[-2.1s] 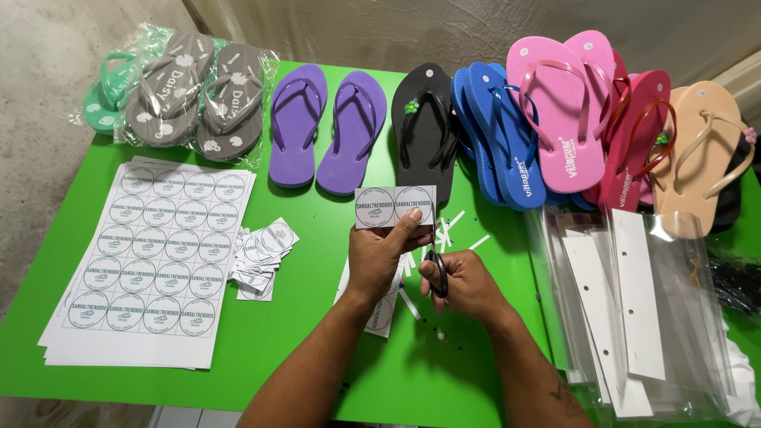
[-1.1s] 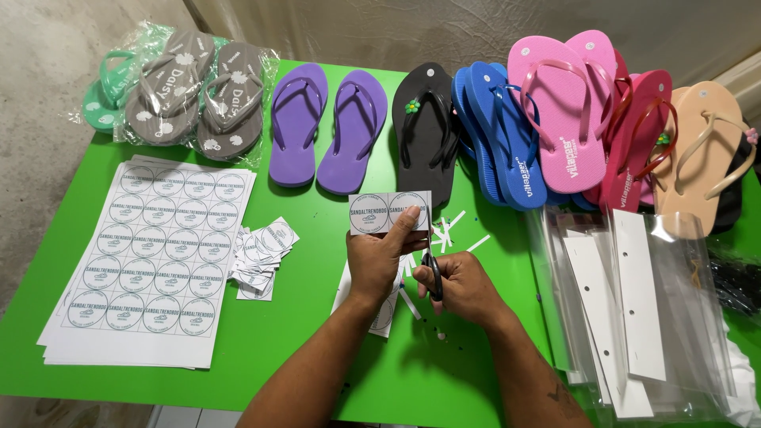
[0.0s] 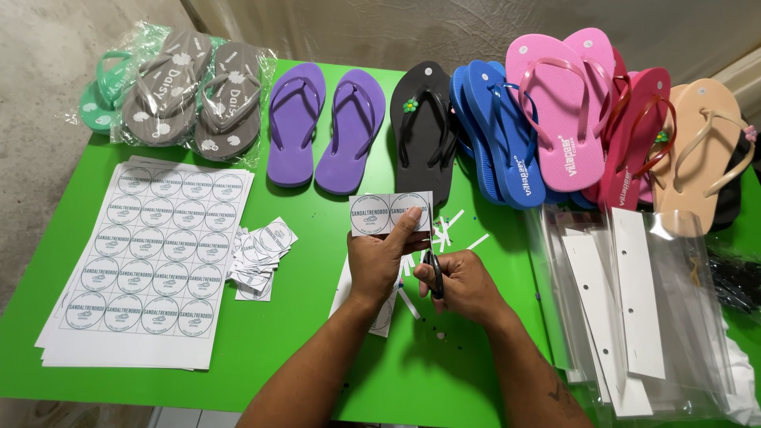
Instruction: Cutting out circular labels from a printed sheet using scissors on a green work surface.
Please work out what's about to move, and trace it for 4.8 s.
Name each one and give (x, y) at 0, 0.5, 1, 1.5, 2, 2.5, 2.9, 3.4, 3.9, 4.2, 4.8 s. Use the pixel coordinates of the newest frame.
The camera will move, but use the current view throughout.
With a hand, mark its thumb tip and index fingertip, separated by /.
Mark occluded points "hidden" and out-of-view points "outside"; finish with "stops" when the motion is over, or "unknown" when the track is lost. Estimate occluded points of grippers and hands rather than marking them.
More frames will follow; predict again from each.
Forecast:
black-handled scissors: (433, 263) (438, 259) (439, 257) (439, 255) (443, 255) (444, 254) (443, 252) (443, 252) (453, 238) (485, 225) (505, 232)
small paper piece with round labels: (390, 213) (395, 216) (398, 216) (398, 217) (400, 218) (401, 219) (401, 219) (401, 218) (394, 215) (406, 219) (429, 209)
left hand: (421, 212)/(415, 210) (426, 213)/(419, 213) (429, 213)/(420, 215) (428, 213)/(420, 214) (432, 214)/(423, 214) (433, 216)/(425, 215) (431, 215)/(424, 214) (429, 215)/(423, 214) (425, 213)/(415, 210) (436, 220)/(421, 215) (416, 206)/(413, 215)
right hand: (413, 265)/(422, 295) (416, 263)/(423, 293) (419, 260)/(425, 290) (418, 260)/(425, 290) (420, 260)/(427, 290) (422, 258)/(429, 288) (420, 258)/(428, 288) (421, 258)/(427, 288) (436, 236)/(435, 274) (444, 232)/(447, 228) (459, 224)/(484, 215)

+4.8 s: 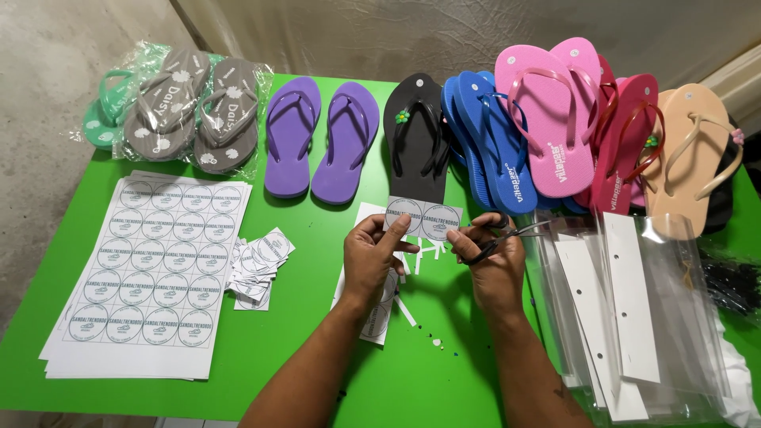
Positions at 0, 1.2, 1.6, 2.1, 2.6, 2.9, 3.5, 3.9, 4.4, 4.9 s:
black-handled scissors: (497, 239) (432, 268) (432, 270) (430, 269) stops
small paper piece with round labels: (422, 219) (388, 195) (422, 217) (429, 222) (429, 224) (430, 224) (426, 222) (424, 221) stops
left hand: (408, 216)/(406, 225) (376, 204)/(373, 209) (410, 222)/(405, 230) (417, 226)/(411, 237) (420, 226)/(413, 235) (419, 227)/(413, 236) (419, 226)/(414, 233) (416, 225)/(411, 233) stops
right hand: (452, 232)/(476, 223) (422, 276)/(420, 300) (422, 283)/(410, 294) (417, 277)/(413, 297) (415, 274)/(417, 300) (415, 273)/(417, 299) (415, 273)/(419, 302) stops

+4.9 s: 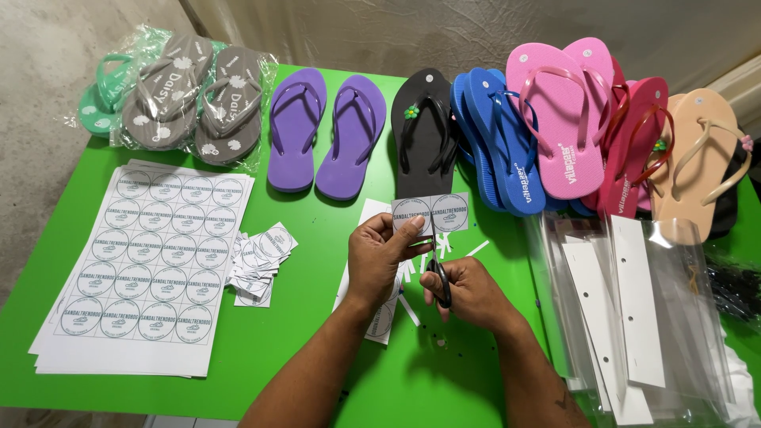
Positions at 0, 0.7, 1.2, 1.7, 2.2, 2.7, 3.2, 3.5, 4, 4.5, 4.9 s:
small paper piece with round labels: (429, 215) (426, 216) (422, 219) (431, 224) (432, 225) (430, 225) (430, 225) (425, 227) stops

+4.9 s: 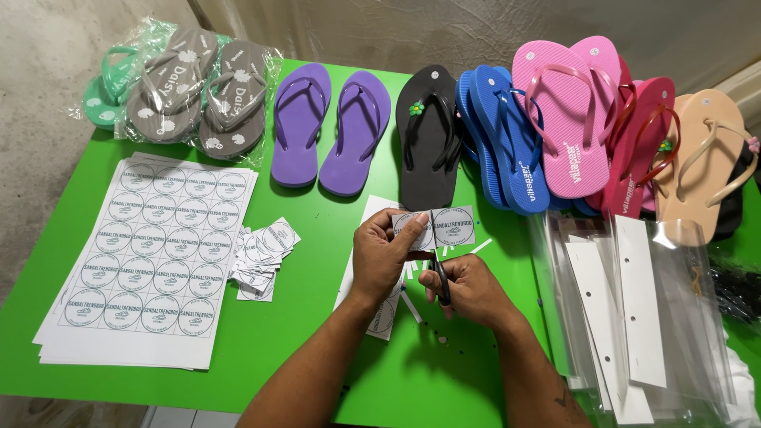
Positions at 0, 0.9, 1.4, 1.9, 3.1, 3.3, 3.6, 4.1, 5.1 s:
black-handled scissors: (436, 262) (428, 267) (427, 266) (427, 266) (514, 247) (488, 247) (484, 245) (479, 254) (473, 249)
small paper piece with round labels: (433, 228) (423, 230) (422, 229) (423, 229) (413, 234) (407, 231) (415, 236) (422, 230) (432, 241)
single square paper label: hidden hidden hidden hidden (453, 224) (432, 226) (436, 233) (426, 230) (432, 241)
left hand: (426, 214)/(423, 222) (438, 229)/(414, 210) (435, 229)/(411, 208) (434, 229)/(410, 208) (407, 203)/(411, 210) (423, 221)/(413, 210) (430, 237)/(422, 209) (419, 233)/(421, 210) (423, 239)/(434, 215)
right hand: (416, 272)/(429, 302) (407, 276)/(422, 303) (406, 278)/(424, 305) (407, 277)/(424, 305) (463, 227)/(479, 227) (441, 234)/(460, 228) (444, 232)/(466, 224) (442, 237)/(466, 232) (441, 237)/(463, 234)

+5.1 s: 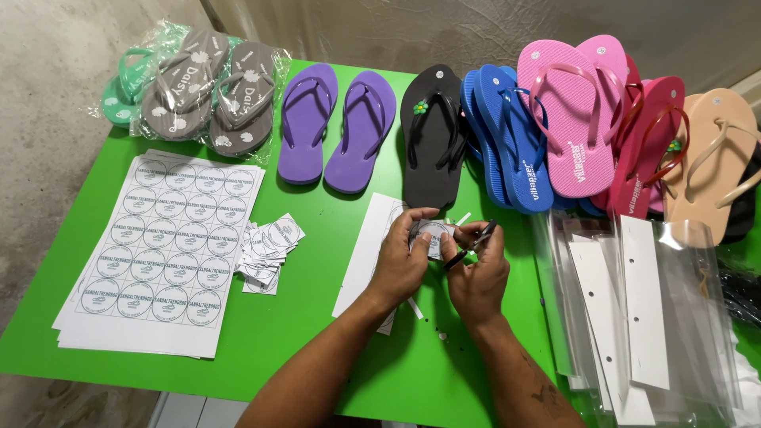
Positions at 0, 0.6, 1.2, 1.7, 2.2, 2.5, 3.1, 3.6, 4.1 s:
black-handled scissors: (473, 246) (491, 241) (487, 241) (490, 237) (486, 235) (484, 235) (465, 240) (481, 235) (468, 235)
small paper piece with round labels: (433, 238) (434, 232) (434, 230) (433, 231) (318, 200) hidden hidden hidden hidden
single square paper label: (433, 238) (435, 231) (434, 230) (433, 231) (318, 200) hidden hidden hidden hidden
paper strip with four round labels: (366, 260) (366, 260) (366, 260) (366, 260) (366, 260) (366, 260) (366, 260) (378, 265) (381, 265)
left hand: (424, 236)/(436, 212) (431, 228)/(425, 210) (423, 226)/(427, 209) (421, 223)/(427, 212) (300, 199)/(311, 191) (269, 211)/(272, 209) (379, 231)/(352, 209) (375, 234)/(353, 221) (380, 231)/(360, 224)
right hand: (442, 234)/(464, 232) (457, 226)/(488, 223) (454, 226)/(480, 227) (456, 222)/(483, 221) (452, 225)/(479, 221) (451, 226)/(477, 221) (430, 239)/(453, 229) (441, 245)/(460, 227) (428, 249)/(452, 226)

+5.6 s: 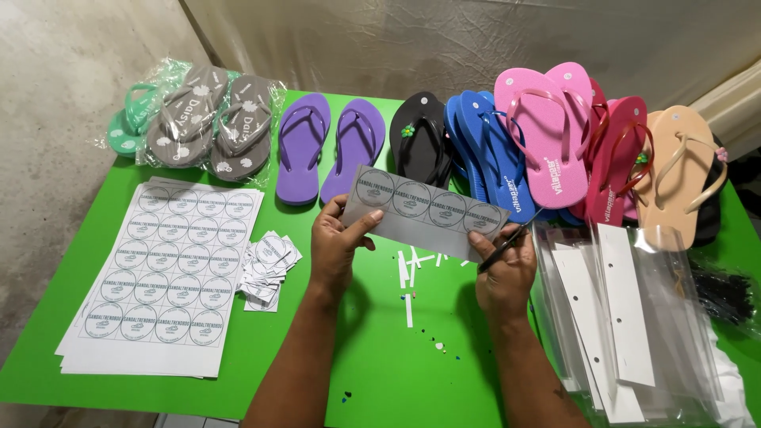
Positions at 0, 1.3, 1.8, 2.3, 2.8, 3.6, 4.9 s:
black-handled scissors: (510, 241) (499, 241) (469, 247) (421, 305) (419, 303) stops
paper strip with four round labels: (424, 214) (426, 268) (369, 193) (337, 186) (370, 197) (377, 203) (377, 204)
left hand: (379, 210)/(365, 201) (418, 273)/(412, 238) (377, 196)/(376, 217) (350, 202)/(345, 197) (378, 212)/(369, 217) stops
right hand: (471, 236)/(503, 231) (455, 241)/(489, 226) (436, 256)/(445, 237) (417, 322)/(417, 342) (404, 314)/(420, 333) stops

